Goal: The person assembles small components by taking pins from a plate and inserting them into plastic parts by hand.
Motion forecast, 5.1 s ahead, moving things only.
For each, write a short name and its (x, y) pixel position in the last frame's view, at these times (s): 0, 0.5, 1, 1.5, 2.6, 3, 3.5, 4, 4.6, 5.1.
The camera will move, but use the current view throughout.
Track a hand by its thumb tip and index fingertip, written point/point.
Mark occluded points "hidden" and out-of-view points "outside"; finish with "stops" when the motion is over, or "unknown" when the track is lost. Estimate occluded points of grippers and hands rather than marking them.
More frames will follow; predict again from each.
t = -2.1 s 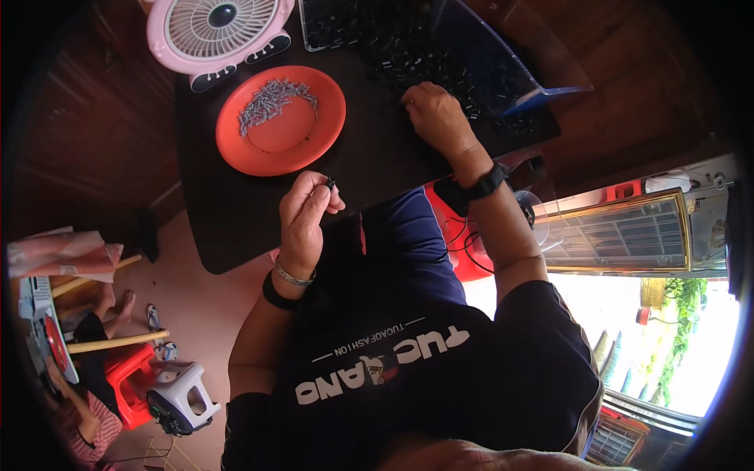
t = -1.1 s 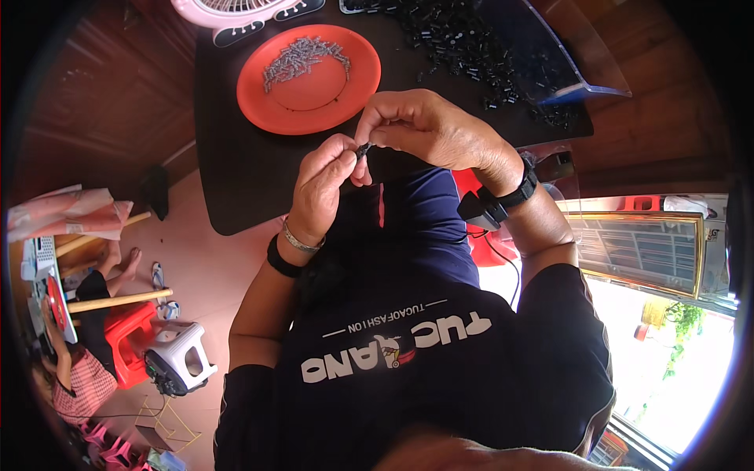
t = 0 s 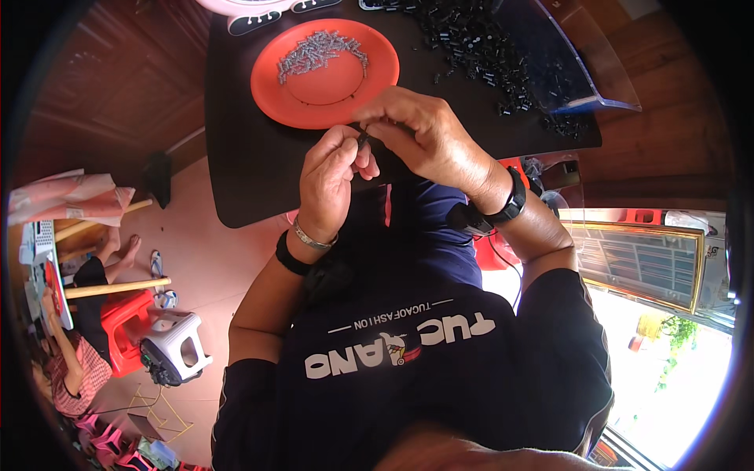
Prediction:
small black plastic part: hidden hidden hidden hidden hidden (432, 37) (379, 117) (324, 136) (323, 136) (329, 139)
left hand: (350, 137)/(367, 148) (346, 135)/(361, 138) (345, 138)/(359, 134) (336, 136)/(357, 139) (358, 141)/(370, 149) (360, 141)/(371, 149) (354, 135)/(370, 139) (313, 139)/(331, 151) (308, 137)/(327, 146) (315, 141)/(333, 149)
right hand: (377, 138)/(368, 122) (369, 147)/(367, 120) (370, 149)/(363, 123) (393, 121)/(393, 97) (448, 36)/(444, 32) (438, 45)/(434, 40) (387, 114)/(372, 108) (349, 77)/(343, 69) (332, 61)/(334, 56) (332, 114)/(331, 117)

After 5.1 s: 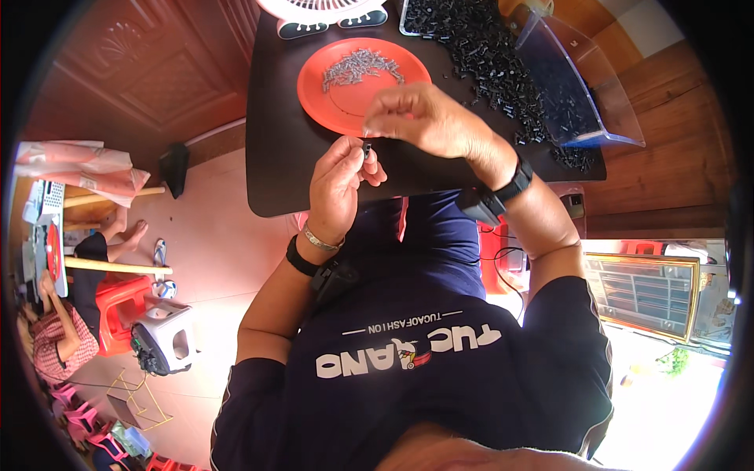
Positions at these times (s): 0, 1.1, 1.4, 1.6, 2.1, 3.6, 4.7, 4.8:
small black plastic part: (366, 147) (375, 152) (377, 153) (376, 153) (384, 158) (384, 159) (377, 158) (378, 158)
small black plastic part: hidden hidden hidden hidden (402, 144) (387, 153) hidden hidden
left hand: (355, 147)/(369, 157) (364, 148)/(378, 157) (366, 149)/(381, 158) (366, 149)/(382, 158) (372, 153)/(386, 163) (369, 154)/(387, 164) (363, 156)/(378, 158) (365, 156)/(381, 157)
right hand: (373, 125)/(371, 128) (460, 97)/(465, 96) (460, 101)/(462, 100) (461, 99)/(455, 95) (411, 135)/(398, 131) (396, 151)/(390, 148) (386, 174)/(383, 144) (383, 173)/(383, 146)

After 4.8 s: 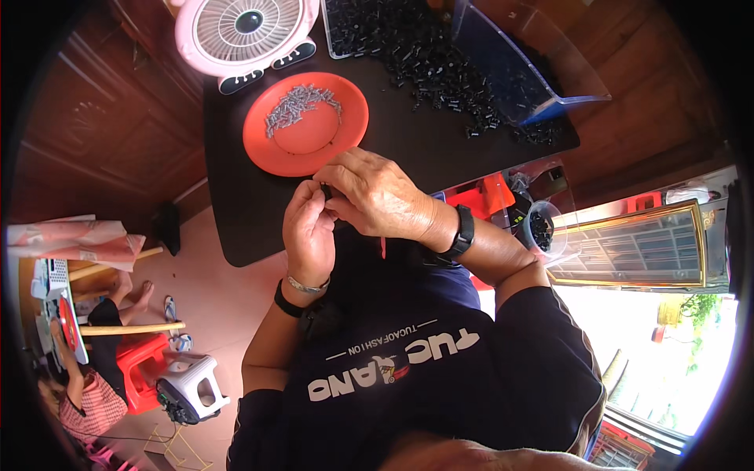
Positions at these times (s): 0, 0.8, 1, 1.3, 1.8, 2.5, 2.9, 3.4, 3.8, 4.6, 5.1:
small black plastic part: hidden hidden hidden hidden hidden (334, 171) (314, 183) (296, 188) (303, 186) stops
left hand: (313, 193)/(329, 189) (287, 186)/(305, 185) (288, 187)/(305, 189) (297, 188)/(315, 190) (303, 189)/(321, 192) (316, 181)/(337, 185) (307, 189)/(324, 190) (289, 192)/(308, 193) (292, 189)/(310, 192) stops
right hand: (334, 204)/(325, 180) (526, 18)/outside (442, 56)/(436, 49) (395, 75)/(395, 73) (405, 75)/(396, 73) (339, 163)/(327, 163) (323, 189)/(320, 180) (315, 166)/(308, 157) (318, 104)/(318, 96) (327, 119)/(318, 113) (324, 121)/(316, 116)

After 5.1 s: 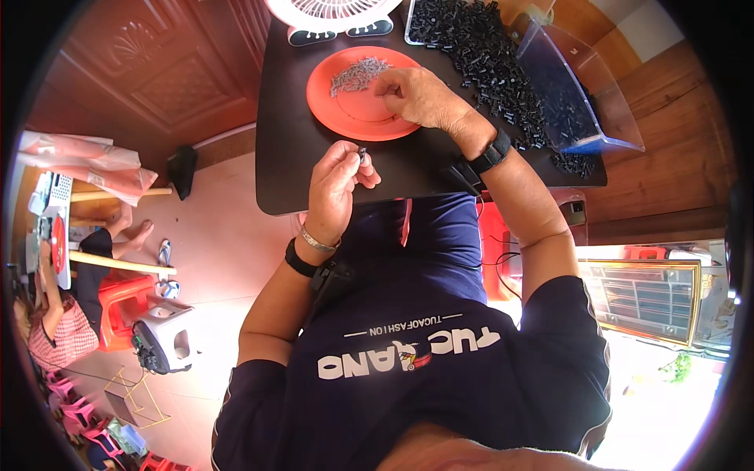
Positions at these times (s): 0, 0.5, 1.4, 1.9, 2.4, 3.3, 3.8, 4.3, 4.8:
small black plastic part: (362, 153) (372, 162) (392, 179) (399, 208) (406, 243) (406, 159) (404, 169) (407, 171) (411, 163)
small black plastic part: hidden hidden hidden hidden hidden hidden hidden (515, 138) (445, 147)
small gray pin: hidden (366, 90) (393, 173) hidden hidden hidden hidden hidden hidden
right hand: (388, 97)/(380, 91) (382, 92)/(374, 88) (395, 169)/(394, 170) (414, 200)/(408, 197) (413, 258)/(416, 242) (521, 150)/(519, 142) (513, 149)/(518, 146) (518, 141)/(514, 137) (455, 144)/(444, 134)

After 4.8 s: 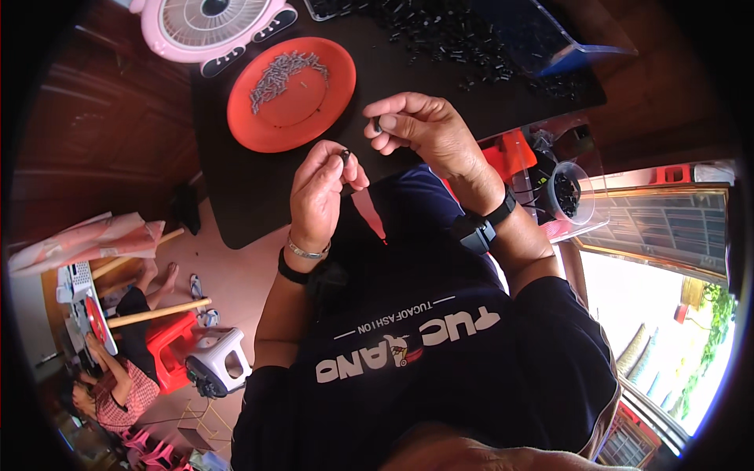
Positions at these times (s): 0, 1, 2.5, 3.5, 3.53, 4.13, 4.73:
small black plastic part: (377, 124) (354, 153) hidden hidden hidden hidden hidden
left hand: (334, 156)/(350, 160) (337, 154)/(352, 170) (335, 154)/(344, 160) (344, 159)/(354, 166) (346, 159)/(356, 166) stops
right hand: (387, 116)/(372, 109) (363, 147)/(360, 143) (358, 163)/(349, 145) (448, 40)/(441, 35) (440, 47)/(432, 42) (443, 48)/(436, 48) (425, 40)/(427, 42)

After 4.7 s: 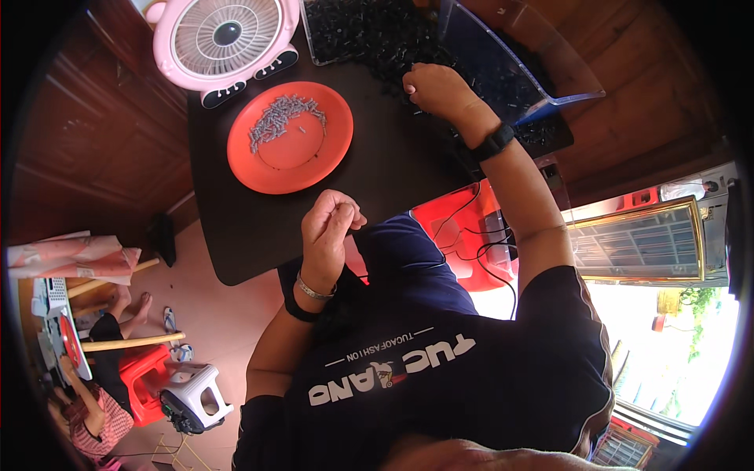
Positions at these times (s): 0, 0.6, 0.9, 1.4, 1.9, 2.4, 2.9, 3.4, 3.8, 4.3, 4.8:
small black plastic part: hidden (392, 112) (362, 147) (313, 207) (303, 203) (305, 201) (328, 207) (356, 194) stops
small black plastic part: hidden hidden hidden hidden hidden hidden hidden hidden hidden (368, 173) (361, 189)
small gray pin: (302, 131) (302, 131) (302, 131) (302, 131) (300, 158) (300, 193) hidden hidden hidden hidden hidden
left hand: (347, 203)/(354, 212) (349, 203)/(356, 212) (347, 200)/(355, 208) (302, 209)/(320, 209) (290, 203)/(309, 207) (295, 206)/(312, 210) (316, 206)/(334, 200) (347, 190)/(359, 200) stops
right hand: (413, 91)/(414, 92) (397, 116)/(391, 109) (370, 151)/(354, 142) (316, 197)/(318, 196) (307, 123)/(305, 120) (308, 187)/(301, 185) (337, 213)/(331, 196) (447, 137)/(447, 129) (446, 139)/(442, 130) (379, 170)/(369, 162) (368, 187)/(360, 182)

